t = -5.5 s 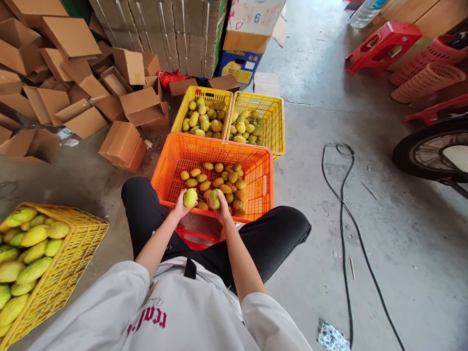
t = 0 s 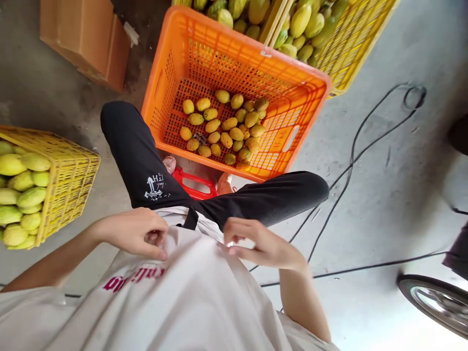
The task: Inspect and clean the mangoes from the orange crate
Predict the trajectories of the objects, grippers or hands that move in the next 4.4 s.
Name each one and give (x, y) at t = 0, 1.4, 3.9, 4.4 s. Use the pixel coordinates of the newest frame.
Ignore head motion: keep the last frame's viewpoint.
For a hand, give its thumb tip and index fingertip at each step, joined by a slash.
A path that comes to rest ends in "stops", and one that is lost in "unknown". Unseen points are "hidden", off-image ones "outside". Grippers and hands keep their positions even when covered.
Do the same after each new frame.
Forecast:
yellow-green mango: (193, 144) (193, 144) hidden (204, 129)
green mango with a pale side: (205, 151) (204, 146) hidden (226, 144)
left hand: (164, 256)/(154, 250) (169, 75)/(152, 68) (162, 51)/(163, 60) (201, 118)/(208, 122)
right hand: (218, 263)/(217, 257) (203, 153)/(204, 147) unknown

